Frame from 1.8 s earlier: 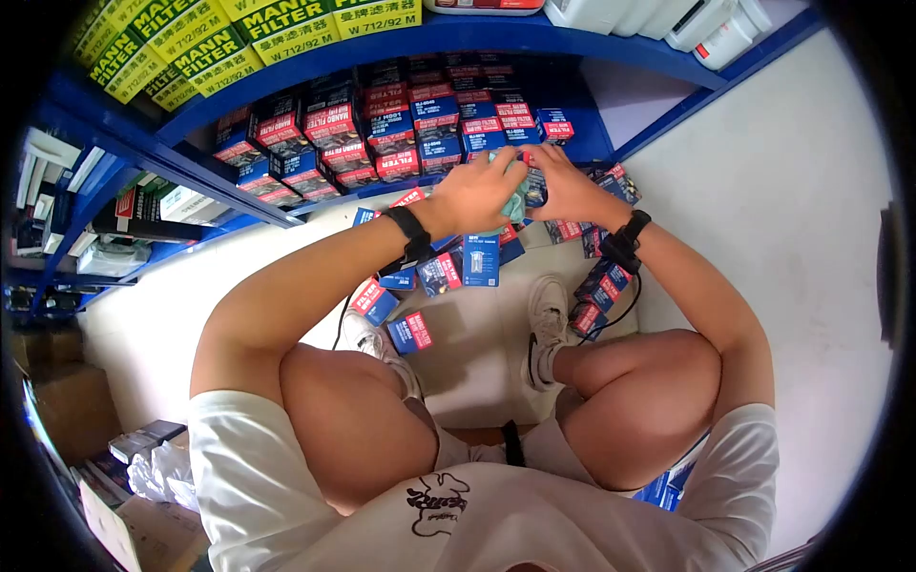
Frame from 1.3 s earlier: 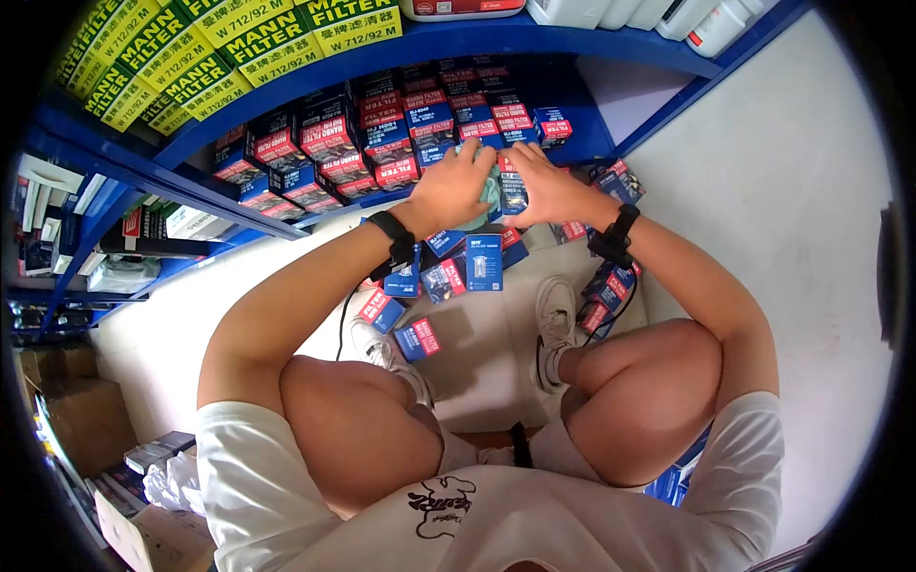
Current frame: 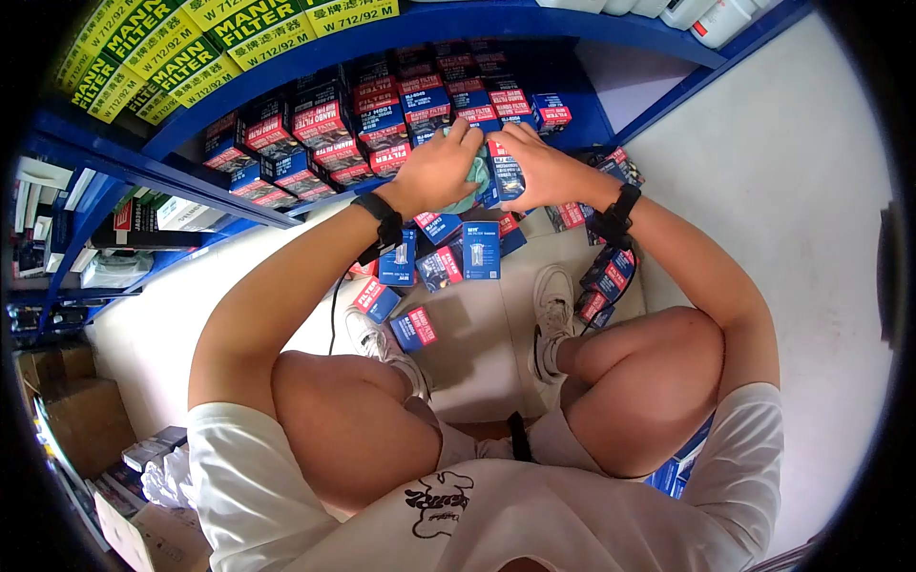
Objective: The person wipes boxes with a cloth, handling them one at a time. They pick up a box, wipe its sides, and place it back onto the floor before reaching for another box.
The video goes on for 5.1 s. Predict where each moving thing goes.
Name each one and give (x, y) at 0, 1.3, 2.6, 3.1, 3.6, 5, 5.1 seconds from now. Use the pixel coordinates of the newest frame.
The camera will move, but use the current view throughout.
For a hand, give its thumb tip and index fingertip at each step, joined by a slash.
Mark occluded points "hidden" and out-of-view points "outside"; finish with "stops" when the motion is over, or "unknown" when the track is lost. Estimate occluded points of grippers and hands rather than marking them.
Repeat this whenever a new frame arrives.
teal cloth: (474, 183) (474, 192) (485, 186) (501, 180) (483, 173) (492, 193) (494, 194)
blue and red filter box: (505, 170) (509, 153) (505, 155) (522, 158) (511, 154) stops
left hand: (470, 180)/(478, 136) (470, 191)/(481, 153) (482, 189)/(487, 149) (495, 182)/(507, 145) (481, 171)/(486, 132) (481, 195)/(497, 159) (485, 199)/(502, 164)
right hand: (505, 203)/(490, 139) (506, 185)/(494, 119) (504, 186)/(491, 114) (514, 188)/(502, 120) (507, 187)/(495, 114) (513, 179)/(509, 111) (512, 182)/(505, 115)

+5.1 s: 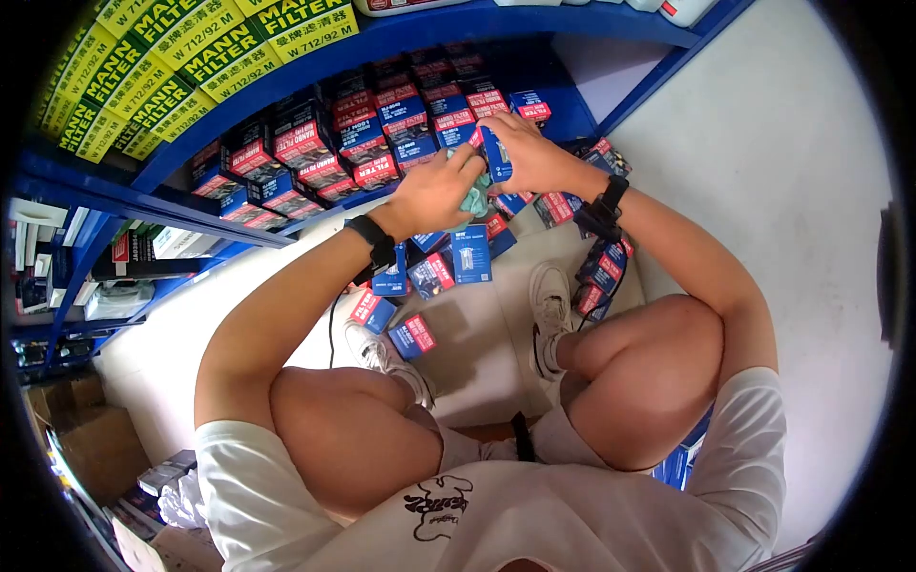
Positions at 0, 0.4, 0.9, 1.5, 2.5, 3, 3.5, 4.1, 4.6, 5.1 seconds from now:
teal cloth: (475, 197) (435, 147) (463, 188) (482, 188) (454, 171) (473, 177) (479, 181) (447, 185) (443, 167) (435, 159)
left hand: (467, 203)/(480, 167) (435, 156)/(429, 117) (462, 196)/(467, 156) (479, 190)/(483, 150) (451, 172)/(448, 134) (471, 185)/(471, 144) (476, 188)/(477, 147) (446, 188)/(447, 149) (448, 173)/(448, 132) (441, 159)/(435, 121)
right hand: (493, 184)/(480, 118) (487, 189)/(476, 121) (493, 186)/(480, 116) (501, 192)/(485, 125) (501, 174)/(499, 103) (493, 189)/(478, 120) (500, 183)/(481, 119) (494, 174)/(490, 99) (495, 177)/(475, 104) (490, 185)/(473, 106)

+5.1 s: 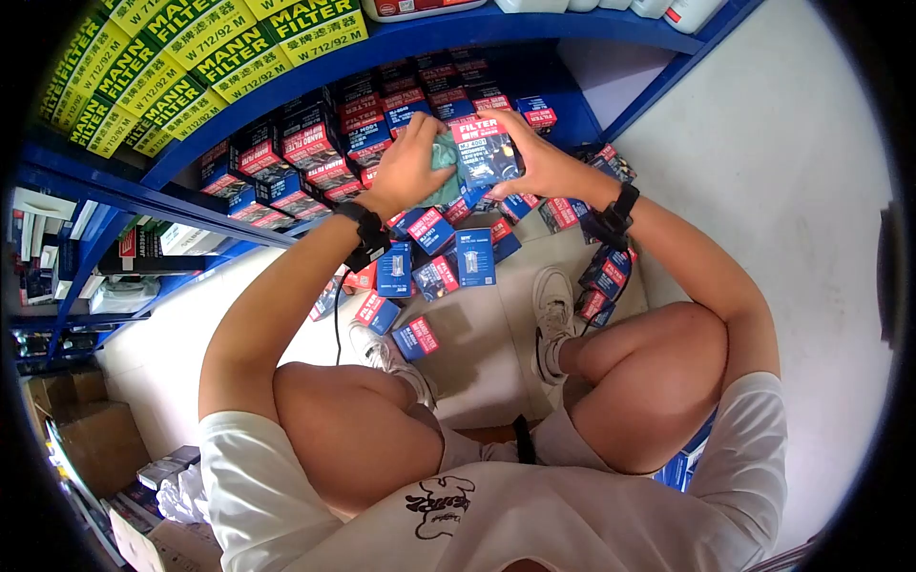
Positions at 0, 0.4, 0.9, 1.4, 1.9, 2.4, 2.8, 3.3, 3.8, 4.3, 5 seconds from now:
teal cloth: (442, 163) (447, 170) (483, 187) (492, 185) (453, 166) (457, 174) (458, 167) (463, 172) (457, 179) (479, 189) (498, 196)
blue and red filter box: (487, 152) (491, 157) (508, 165) (510, 169) (515, 156) (500, 146) (501, 158) (503, 159) (505, 166) (549, 156) (546, 137)
left hand: (448, 163)/(442, 126) (449, 171)/(447, 133) (478, 190)/(486, 153) (481, 194)/(493, 154) (448, 169)/(447, 132) (458, 172)/(455, 135) (462, 164)/(455, 127) (467, 175)/(464, 138) (457, 176)/(453, 142) (482, 186)/(485, 150) (498, 198)/(501, 163)
right hand: (495, 190)/(479, 111) (494, 176)/(497, 103) (506, 192)/(494, 137) (505, 197)/(494, 141) (515, 183)/(499, 126) (510, 176)/(507, 116) (503, 188)/(494, 130) (502, 188)/(508, 132) (519, 187)/(509, 127) (556, 169)/(547, 121) (559, 151)/(546, 118)

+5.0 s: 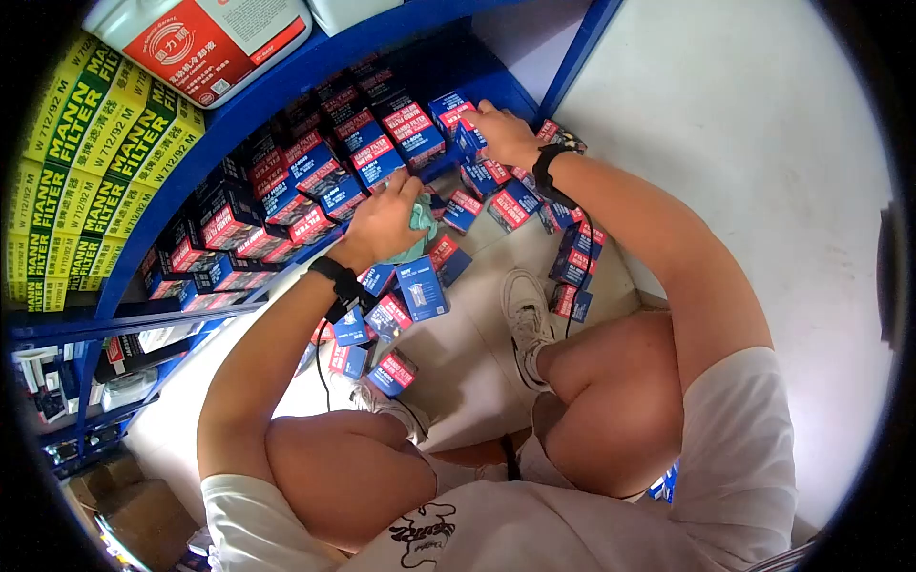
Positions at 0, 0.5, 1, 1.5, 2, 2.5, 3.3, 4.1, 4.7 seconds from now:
teal cloth: (421, 223) (419, 229) (418, 229) (419, 229) (417, 231) (416, 229) (412, 232) (428, 228) (468, 228)
blue and red filter box: (469, 134) (469, 132) (465, 128) (470, 132) (468, 130) (453, 114) stops
blue and red filter box: (527, 190) (527, 190) (527, 190) (527, 190) (527, 190) (527, 190) (527, 190) (526, 198) (545, 170)
left hand: (422, 225)/(416, 186) (420, 231)/(416, 188) (418, 230)/(415, 193) (419, 230)/(415, 191) (417, 234)/(413, 193) (415, 231)/(411, 191) (412, 232)/(407, 195) (428, 229)/(428, 189) (468, 229)/(474, 187)
right hand: (488, 147)/(463, 114) (478, 148)/(481, 113) (462, 147)/(485, 115) (497, 173)/(502, 166) (491, 163)/(471, 156) (483, 155)/(464, 145) (472, 152)/(456, 140) (521, 187)/(526, 188) (566, 182)/(581, 190)

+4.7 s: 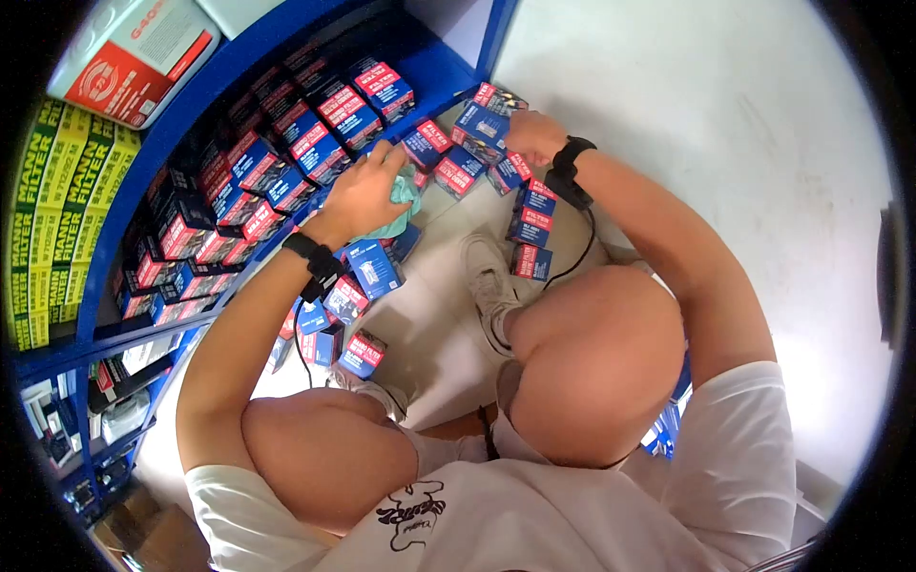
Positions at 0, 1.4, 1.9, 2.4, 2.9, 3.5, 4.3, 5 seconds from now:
teal cloth: (404, 197) (386, 215) (382, 214) (373, 212) (352, 214) (330, 233) (336, 242) (334, 217)
blue and red filter box: (508, 173) (483, 198) (434, 218) (434, 218) (434, 218) (395, 226) (390, 214) (357, 190)
blue and red filter box: (540, 199) (514, 208) (456, 213) stops
blue and red filter box: (531, 227) (531, 227) (531, 227) (514, 235) (476, 203) (449, 220) stops
left hand: (404, 199)/(405, 156) (386, 217)/(385, 178) (382, 216)/(380, 177) (372, 219)/(369, 177) (351, 214)/(344, 176) (330, 235)/(319, 195) (334, 244)/(325, 207) (332, 217)/(316, 179)
right hand: (504, 139)/(522, 145) (482, 199)/(486, 177) (500, 210)/(508, 206) (499, 219)/(510, 210) (453, 192)/(468, 177) (390, 220)/(408, 203) (402, 235)/(366, 194) (364, 215)/(333, 174)

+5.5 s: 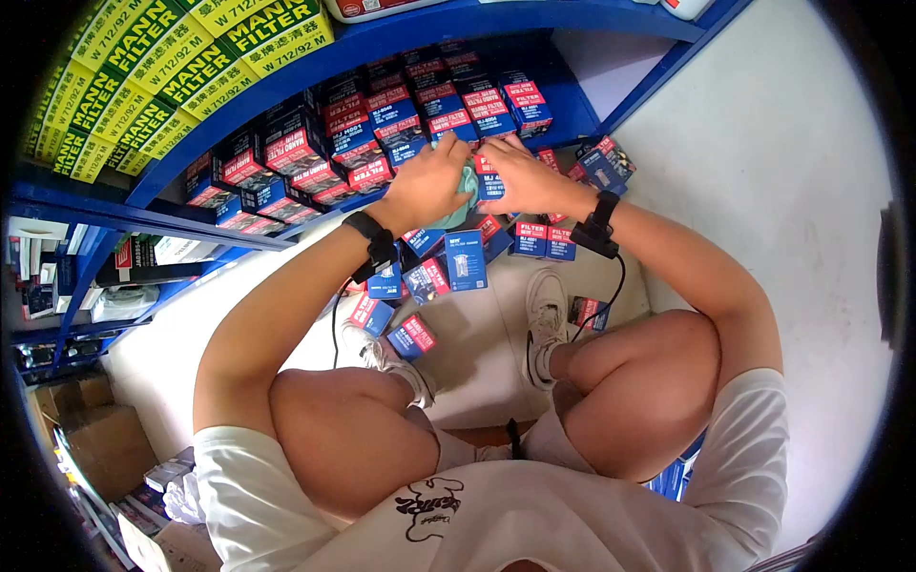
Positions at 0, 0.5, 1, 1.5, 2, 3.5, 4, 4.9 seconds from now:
teal cloth: (465, 193) (459, 188) (459, 188) (470, 196) (440, 185) (447, 179) (447, 182) (449, 198)
blue and red filter box: (490, 179) (486, 173) (485, 172) (491, 160) (477, 162) (482, 173) (484, 164) (487, 161)
left hand: (461, 190)/(462, 151) (457, 189)/(453, 147) (456, 188)/(451, 149) (463, 200)/(464, 156) (440, 186)/(432, 150) (446, 179)/(441, 141) (445, 184)/(444, 147) (449, 201)/(455, 162)
right hand: (484, 208)/(477, 152) (483, 202)/(469, 150) (483, 202)/(467, 149) (483, 188)/(475, 140) (480, 189)/(473, 131) (484, 199)/(464, 141) (484, 191)/(467, 133) (487, 185)/(476, 124)

